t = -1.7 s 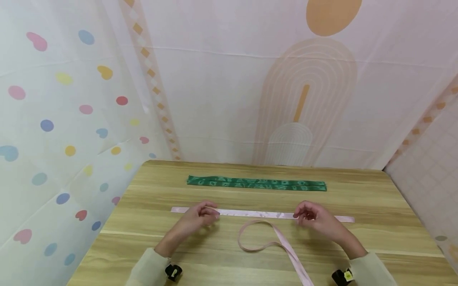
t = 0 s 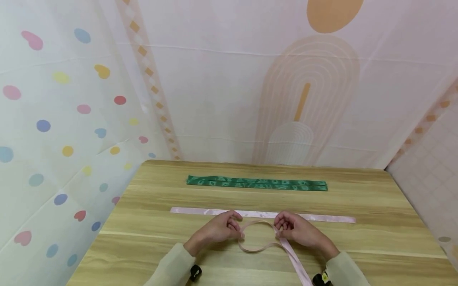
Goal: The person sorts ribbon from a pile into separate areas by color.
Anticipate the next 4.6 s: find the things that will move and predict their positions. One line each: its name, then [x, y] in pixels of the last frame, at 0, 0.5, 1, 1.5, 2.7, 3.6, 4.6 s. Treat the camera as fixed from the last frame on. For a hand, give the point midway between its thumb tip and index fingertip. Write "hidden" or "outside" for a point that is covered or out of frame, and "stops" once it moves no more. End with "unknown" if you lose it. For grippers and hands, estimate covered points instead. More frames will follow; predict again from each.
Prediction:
left hand: [233, 227] [233, 228] [230, 228] [228, 225] [221, 216] [215, 215] [202, 211]
right hand: [263, 228] [264, 226] [264, 225] [265, 225] [267, 219] [274, 213] [282, 212]

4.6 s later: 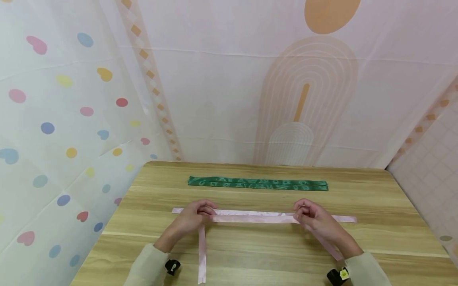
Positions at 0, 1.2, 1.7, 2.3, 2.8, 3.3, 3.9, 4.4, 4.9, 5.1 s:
left hand: [204, 211] [184, 210] [181, 210] [178, 212] [175, 213] [173, 213] [170, 214] [167, 213] [164, 213] [163, 212]
right hand: [282, 212] [292, 214] [297, 215] [302, 215] [306, 214] [309, 216] [314, 218] [322, 221] [330, 223] [332, 224]

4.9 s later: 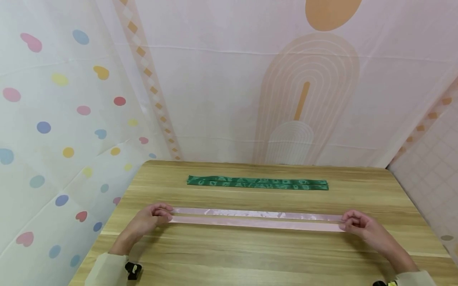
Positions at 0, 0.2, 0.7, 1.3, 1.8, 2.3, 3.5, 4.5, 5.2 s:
right hand: [330, 223] [332, 224] [338, 222] [343, 222] stops

